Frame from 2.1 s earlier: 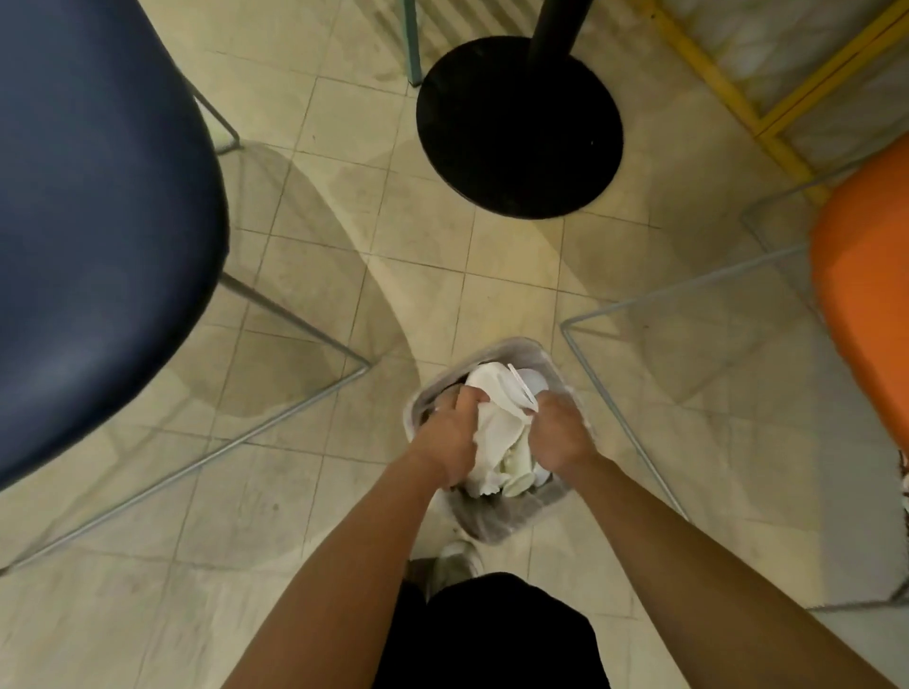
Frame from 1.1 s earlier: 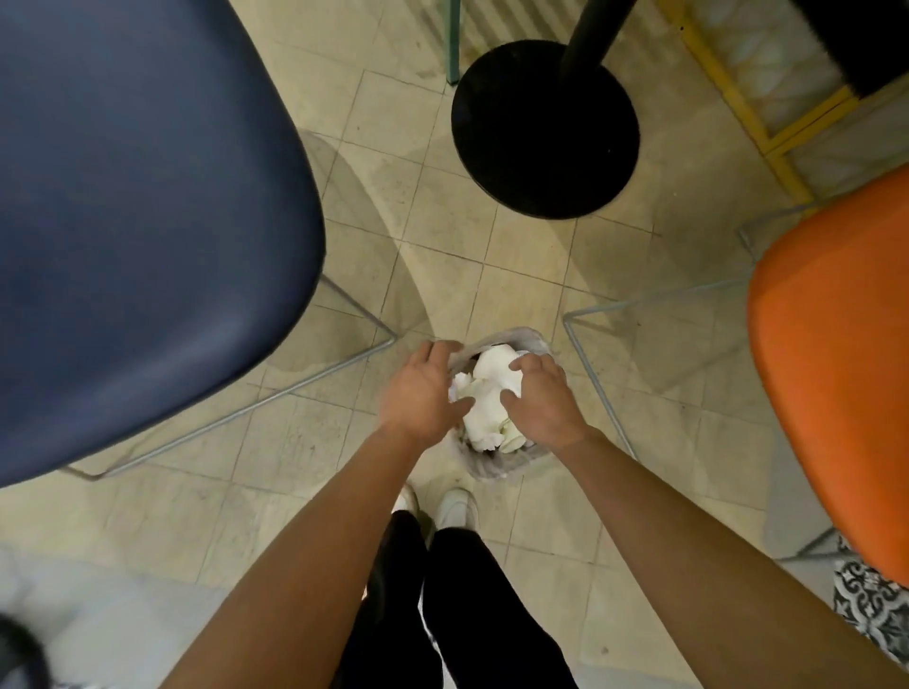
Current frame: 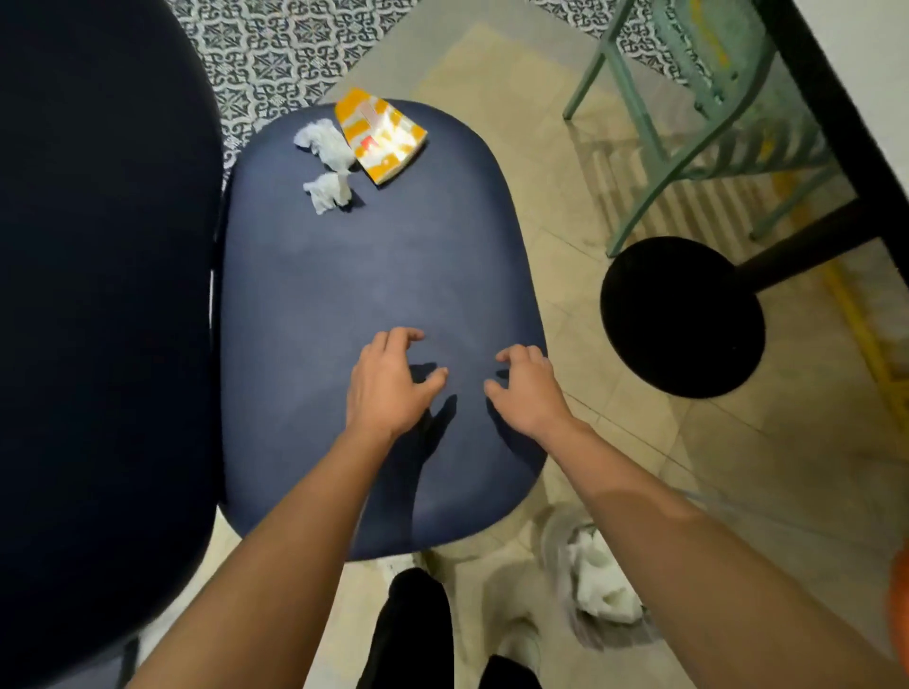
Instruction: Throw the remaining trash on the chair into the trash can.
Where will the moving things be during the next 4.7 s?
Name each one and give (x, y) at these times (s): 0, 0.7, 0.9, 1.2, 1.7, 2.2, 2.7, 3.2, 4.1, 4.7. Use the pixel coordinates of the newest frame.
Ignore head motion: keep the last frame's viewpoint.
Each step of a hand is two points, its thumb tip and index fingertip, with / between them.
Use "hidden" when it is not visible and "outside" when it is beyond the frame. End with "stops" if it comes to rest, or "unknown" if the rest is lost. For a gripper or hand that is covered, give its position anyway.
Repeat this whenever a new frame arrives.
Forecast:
crumpled white tissues: (328, 159) (328, 159) (328, 159) (328, 151) (322, 139) (337, 156) (339, 188) (384, 262) (620, 503) (608, 562)
yellow and white striped fries carton: (379, 135) (379, 135) (379, 135) (371, 128) (367, 132) (367, 147) (393, 173) (452, 257) (686, 518) (666, 572)
left hand: (442, 364)/(419, 332) (338, 220)/(310, 198) (329, 183)/(309, 167) (344, 188)/(332, 168) (328, 137)/(294, 117) (358, 162)/(329, 136) (345, 197)/(327, 168) (387, 275)/(379, 251) (616, 510)/(618, 479) (612, 604)/(632, 567)
right hand: (486, 380)/(499, 355) (389, 249)/(399, 233) (375, 199)/(384, 182) (371, 147)/(378, 120) (357, 143)/(382, 86) (359, 162)/(386, 116) (388, 176)/(412, 154) (446, 265)/(476, 247) (701, 536)/(717, 520) (682, 603)/(692, 588)

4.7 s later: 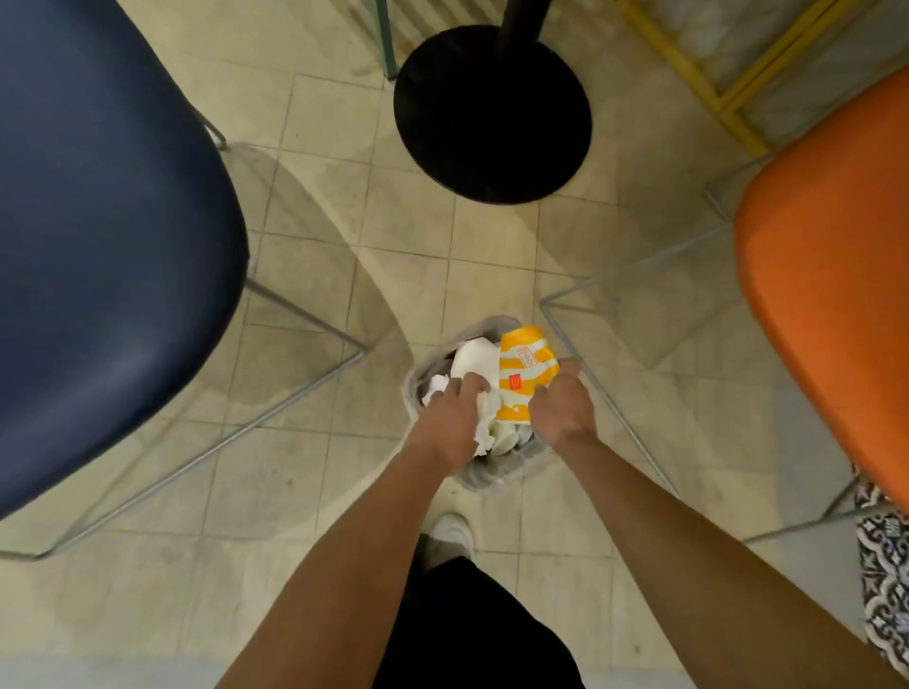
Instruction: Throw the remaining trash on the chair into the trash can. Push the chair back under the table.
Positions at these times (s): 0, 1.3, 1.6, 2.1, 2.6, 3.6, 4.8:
yellow and white striped fries carton: (524, 371) (517, 388) (517, 399) stops
left hand: (469, 433)/(481, 383) (483, 439)/(492, 381) (479, 435)/(477, 373) (466, 396)/(444, 324) (187, 236)/(88, 12) unknown
right hand: (547, 392)/(556, 372) (507, 416)/(543, 378) (503, 417)/(539, 378) (489, 362)/(522, 322) (347, 212)/(447, 122) unknown

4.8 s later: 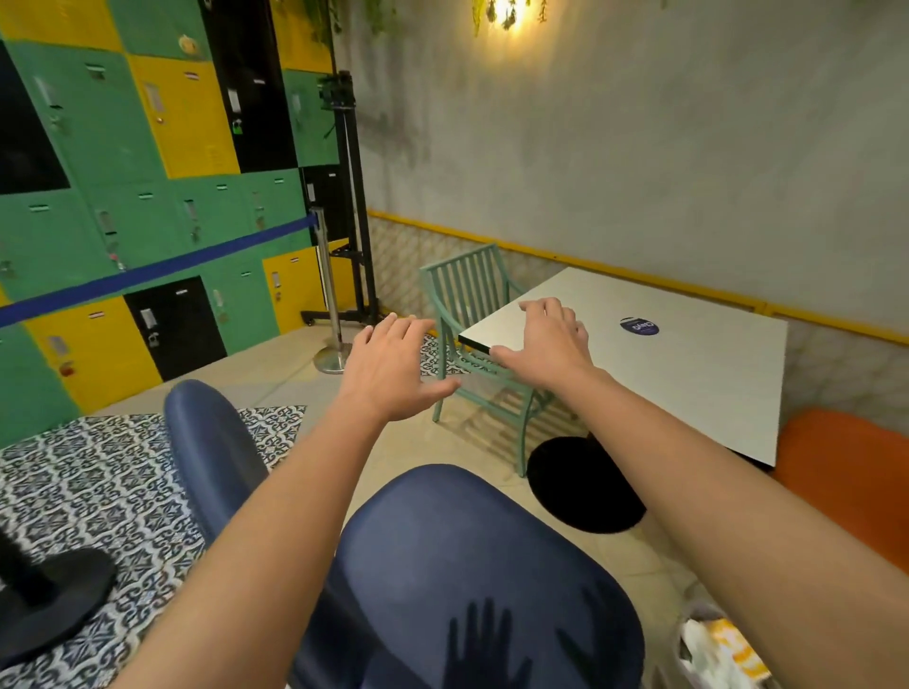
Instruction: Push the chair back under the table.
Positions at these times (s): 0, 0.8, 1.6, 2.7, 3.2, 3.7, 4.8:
blue padded chair: (405, 582) (405, 582) (405, 582) (405, 595) (416, 592) (446, 566) (488, 509)
left hand: (461, 372)/(432, 314) (397, 341)/(399, 286) (319, 415)/(345, 341) (222, 487)/(220, 494) (268, 470)/(257, 486) (324, 443)/(309, 458) (416, 381)/(403, 395)
right hand: (490, 343)/(523, 302) (438, 333)/(491, 298) (377, 411)/(444, 381) (266, 503)/(298, 562) (281, 521)/(309, 556) (368, 481)/(391, 512) (461, 404)/(481, 429)

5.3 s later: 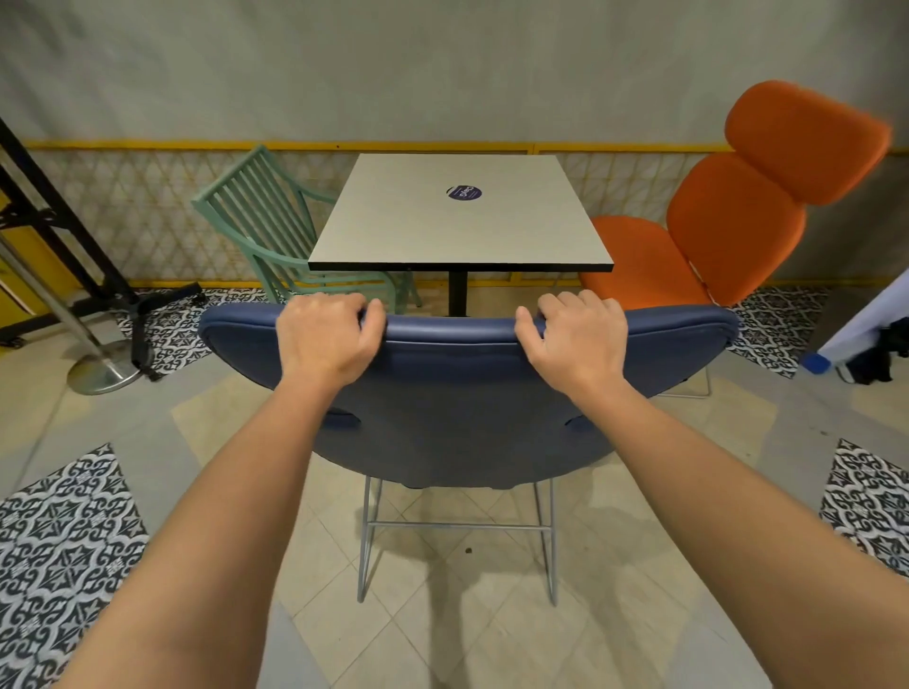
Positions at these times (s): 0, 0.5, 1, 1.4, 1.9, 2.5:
blue padded chair: (466, 402) (472, 384) (465, 346) (459, 320) (470, 313) (471, 317)
left hand: (375, 296)/(355, 329) (375, 281)/(365, 309) (379, 248)/(370, 275) (380, 228)/(373, 254) (399, 225)/(391, 249) (398, 232)/(391, 254)
right hand: (522, 305)/(547, 329) (536, 286)/(556, 312) (523, 255)/(543, 278) (516, 235)/(534, 254) (532, 226)/(547, 244) (529, 232)/(546, 249)

